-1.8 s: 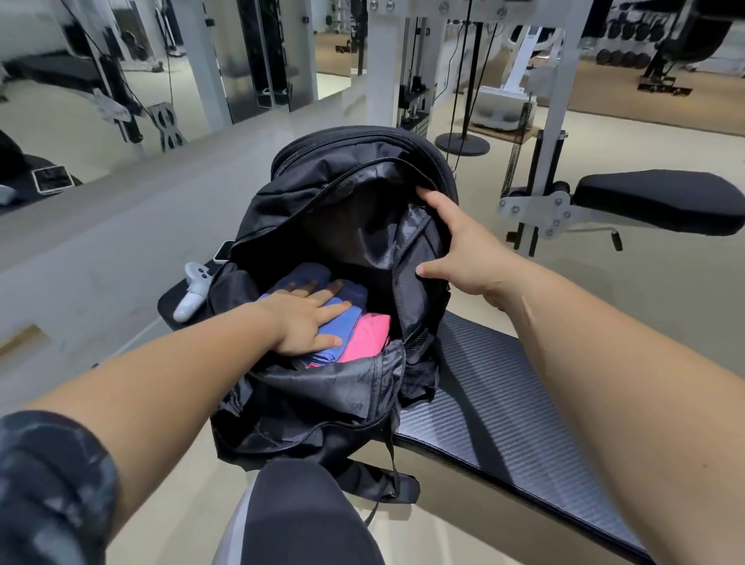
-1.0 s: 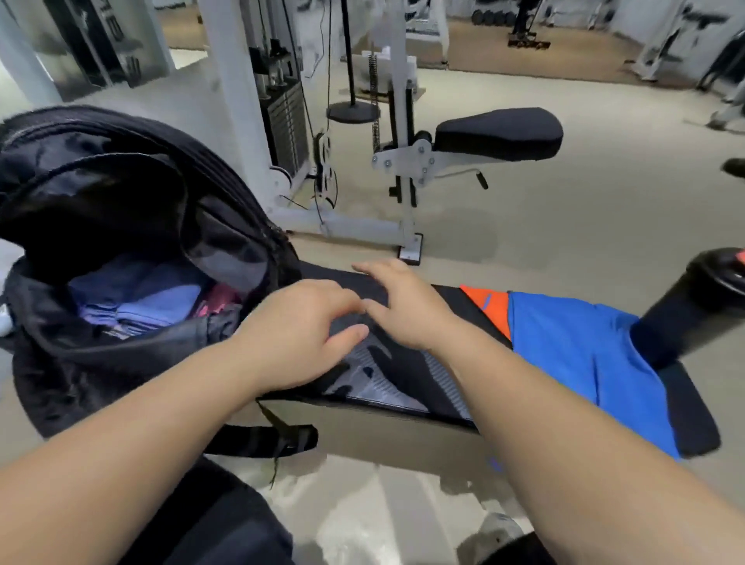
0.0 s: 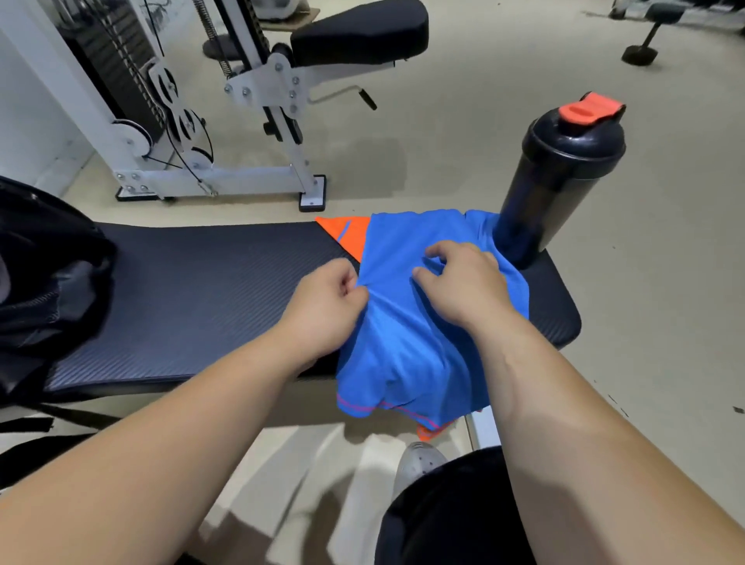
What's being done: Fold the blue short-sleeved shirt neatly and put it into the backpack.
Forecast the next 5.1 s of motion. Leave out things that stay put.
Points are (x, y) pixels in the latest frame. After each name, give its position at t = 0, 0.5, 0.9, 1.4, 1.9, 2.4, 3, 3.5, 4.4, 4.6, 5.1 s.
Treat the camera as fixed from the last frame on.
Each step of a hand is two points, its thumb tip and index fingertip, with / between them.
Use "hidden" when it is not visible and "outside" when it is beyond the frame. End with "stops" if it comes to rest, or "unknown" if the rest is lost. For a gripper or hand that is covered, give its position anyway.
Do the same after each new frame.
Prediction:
blue short-sleeved shirt: (425, 320) (334, 313) (328, 335) (351, 311) (345, 299) (291, 331) (324, 327) (305, 327) stops
left hand: (359, 290)/(349, 298) (231, 360)/(205, 353) (278, 326)/(249, 325) (310, 246)/(294, 262) (293, 206)/(290, 213) (196, 332)/(175, 333) (348, 322)/(341, 263) (317, 301)/(293, 251) (328, 305)/(317, 251) stops
right hand: (420, 265)/(428, 249) (363, 291)/(383, 254) (364, 288)/(394, 247) (400, 261)/(442, 247) (409, 225)/(435, 197) (389, 287)/(397, 277) (409, 271)/(424, 279) (374, 274)/(400, 229) (402, 276)/(400, 263) (387, 270)/(398, 272) (408, 275)/(384, 233)

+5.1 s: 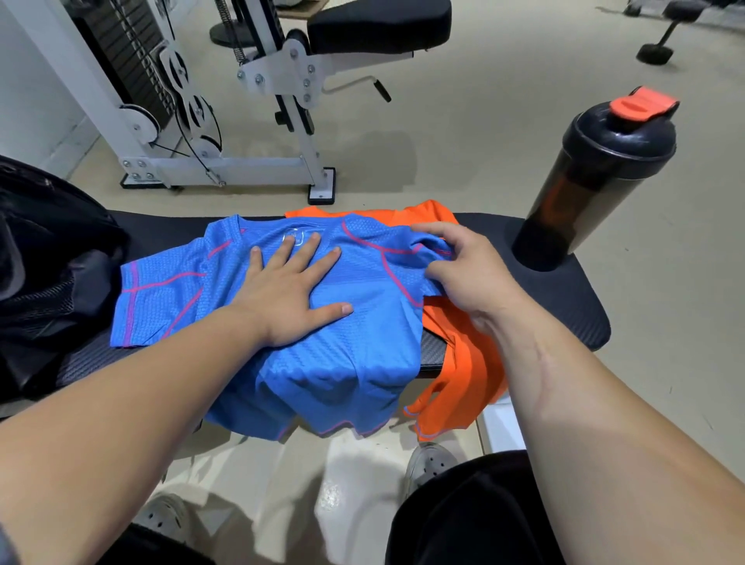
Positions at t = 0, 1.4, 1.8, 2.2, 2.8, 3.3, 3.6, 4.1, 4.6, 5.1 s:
blue short-sleeved shirt: (332, 330) (315, 300) (306, 303) (309, 303) (313, 324) (312, 320) (323, 316) (305, 320) (300, 317) (299, 316)
left hand: (349, 303)/(337, 245) (448, 299)/(423, 230) (451, 307)/(422, 242) (448, 300)/(418, 235) (344, 344)/(335, 273) (344, 342)/(333, 274) (305, 296)/(299, 245) (194, 274)/(162, 260) (168, 260)/(150, 261) (163, 259)/(148, 261)
right hand: (434, 274)/(411, 230) (458, 254)/(472, 262) (489, 214)/(494, 224) (465, 249)/(467, 240) (387, 246)/(392, 214) (332, 298)/(370, 249) (357, 283)/(392, 241) (251, 321)/(266, 268) (243, 331)/(251, 278) (245, 326)/(251, 277)

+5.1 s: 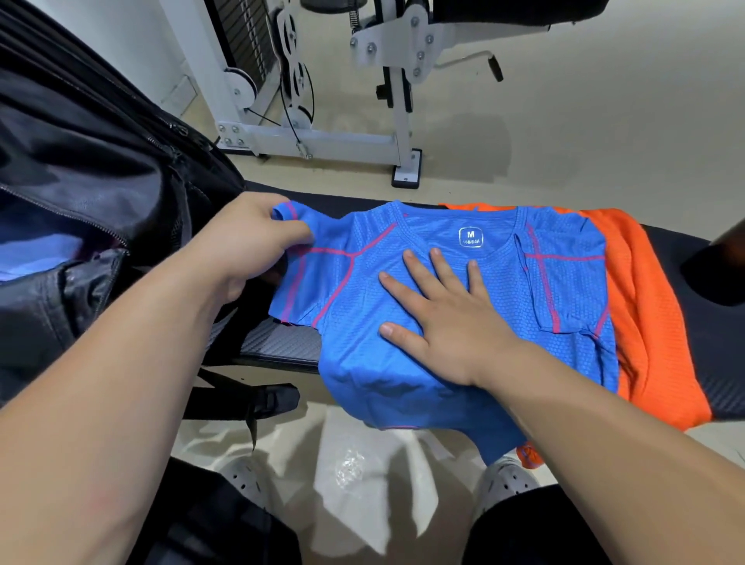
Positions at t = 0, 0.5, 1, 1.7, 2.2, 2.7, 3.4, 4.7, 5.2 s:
blue short-sleeved shirt: (442, 320) (456, 329) (460, 322) (458, 322) (457, 313) (449, 296) (445, 320) (439, 319) (434, 279)
left hand: (312, 241)/(298, 241) (382, 226)/(389, 228) (367, 226)/(360, 198) (375, 246)/(358, 235) (356, 212)/(340, 205) (353, 178)/(338, 170) (317, 223)/(301, 216) (358, 237)/(355, 231) (361, 130)/(359, 123)
right hand: (384, 323)/(385, 269) (409, 312)/(422, 251) (573, 231)/(577, 205) (546, 245)/(562, 231) (573, 225)/(593, 208) (586, 196)/(600, 185) (605, 233)/(608, 223) (553, 241)/(561, 235) (577, 144)/(588, 135)

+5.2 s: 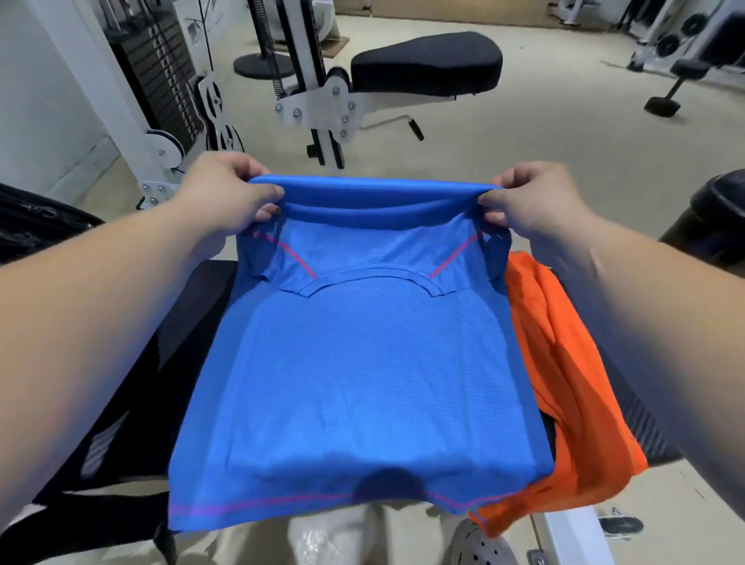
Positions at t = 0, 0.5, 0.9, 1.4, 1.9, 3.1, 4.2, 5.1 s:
blue short-sleeved shirt: (367, 344) (364, 387) (363, 390) (366, 377) (369, 334) (359, 336) (367, 387) (374, 391)
left hand: (276, 195)/(273, 190) (256, 343)/(250, 338) (251, 347)/(238, 374) (280, 307)/(272, 268) (260, 256)/(248, 256) (304, 338)/(283, 284) (243, 392)/(244, 331) (229, 387)/(239, 340)
right hand: (486, 203)/(493, 196) (491, 329)/(493, 321) (466, 365)/(482, 351) (462, 317)/(473, 292) (475, 243)/(477, 238) (398, 356)/(421, 300) (305, 410)/(327, 336) (314, 401)/(350, 327)

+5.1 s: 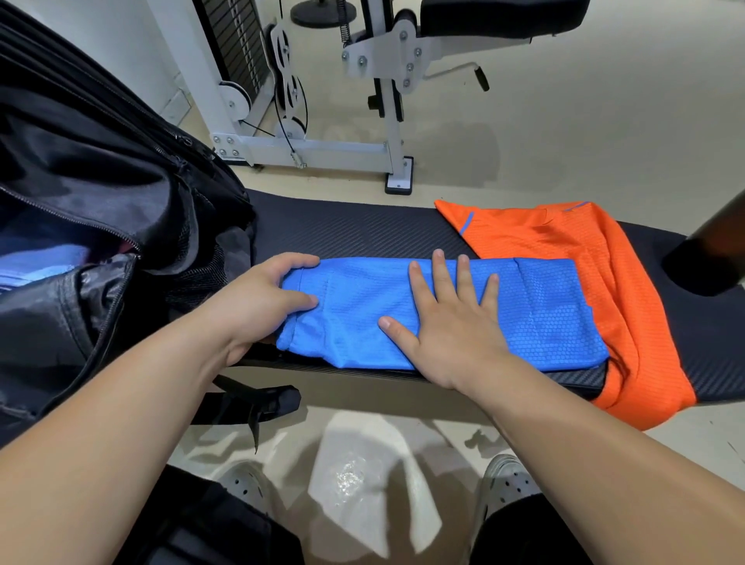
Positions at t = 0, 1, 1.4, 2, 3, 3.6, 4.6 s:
blue short-sleeved shirt: (436, 315) (537, 317) (532, 315) (502, 305) (492, 306) (405, 304) (382, 283)
left hand: (316, 299)/(324, 262) (541, 278)/(559, 235) (546, 299)/(588, 268) (564, 342)/(538, 282) (477, 324)/(453, 268) (371, 287)/(375, 248) (356, 288)/(362, 228)
right hand: (386, 316)/(416, 261) (595, 234)/(560, 272) (545, 282)/(577, 285) (532, 267)/(524, 239) (492, 320)/(509, 263) (410, 326)/(432, 269) (390, 293)/(409, 248)

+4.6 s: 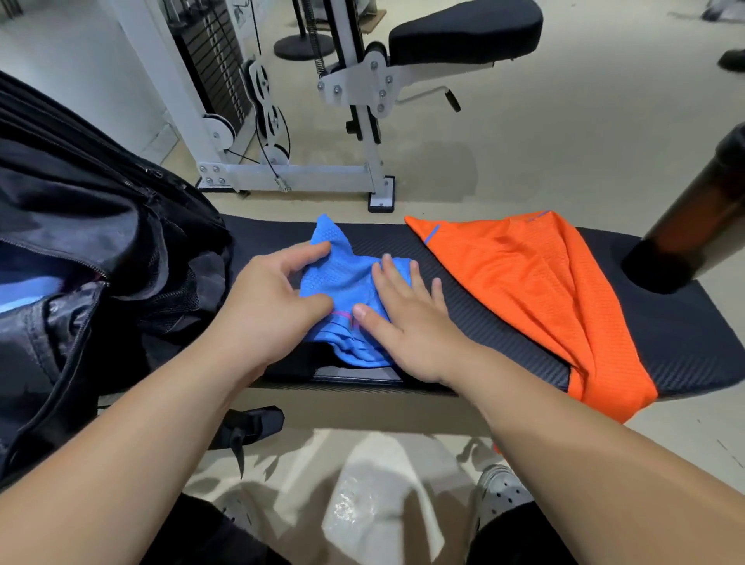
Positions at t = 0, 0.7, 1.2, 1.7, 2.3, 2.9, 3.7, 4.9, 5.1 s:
blue short-sleeved shirt: (349, 297) (408, 308) (387, 310) (379, 312) (377, 312) (186, 309) outside (88, 250) (111, 258)
left hand: (323, 303)/(327, 246) (400, 294)/(429, 289) (421, 320)/(389, 260) (379, 299)/(357, 261) (388, 323)/(380, 278) (197, 328)/(199, 248) outside (78, 281)/(98, 225) (74, 283)/(104, 232)
right hand: (357, 306)/(378, 262) (425, 263)/(401, 281) (406, 290)/(396, 267) (399, 307)/(397, 266) (396, 314)/(397, 271) (257, 301)/(251, 258) outside (126, 157)/(82, 45) (125, 163)/(72, 55)

